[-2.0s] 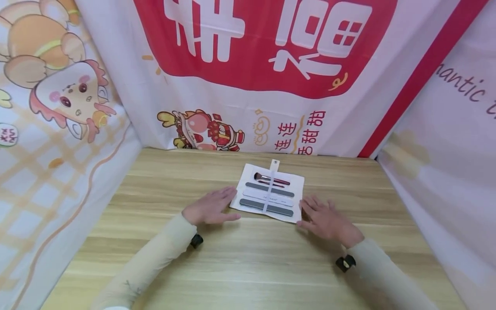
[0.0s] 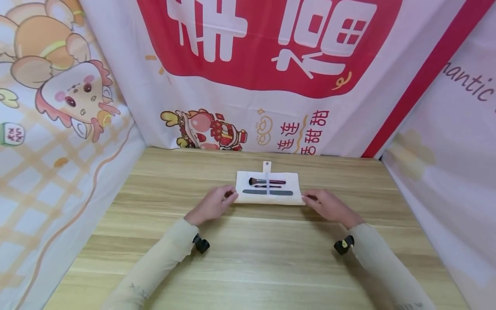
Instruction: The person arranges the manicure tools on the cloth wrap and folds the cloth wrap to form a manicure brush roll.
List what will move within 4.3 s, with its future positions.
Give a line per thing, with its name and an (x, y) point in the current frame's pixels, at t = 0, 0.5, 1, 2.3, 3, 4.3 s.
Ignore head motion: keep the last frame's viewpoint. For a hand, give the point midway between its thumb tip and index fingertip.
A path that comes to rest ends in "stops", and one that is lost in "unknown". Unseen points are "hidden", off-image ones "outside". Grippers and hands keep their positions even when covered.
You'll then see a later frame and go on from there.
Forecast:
left hand: (234, 197) (234, 188) (243, 193) (242, 176) (256, 175) (262, 175)
right hand: (297, 201) (295, 192) (295, 193) (287, 181) (287, 176) (264, 169)

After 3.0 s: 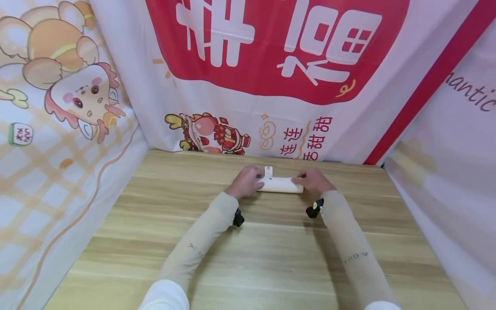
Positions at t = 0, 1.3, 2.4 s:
right hand: (290, 181) (267, 173) (267, 178)

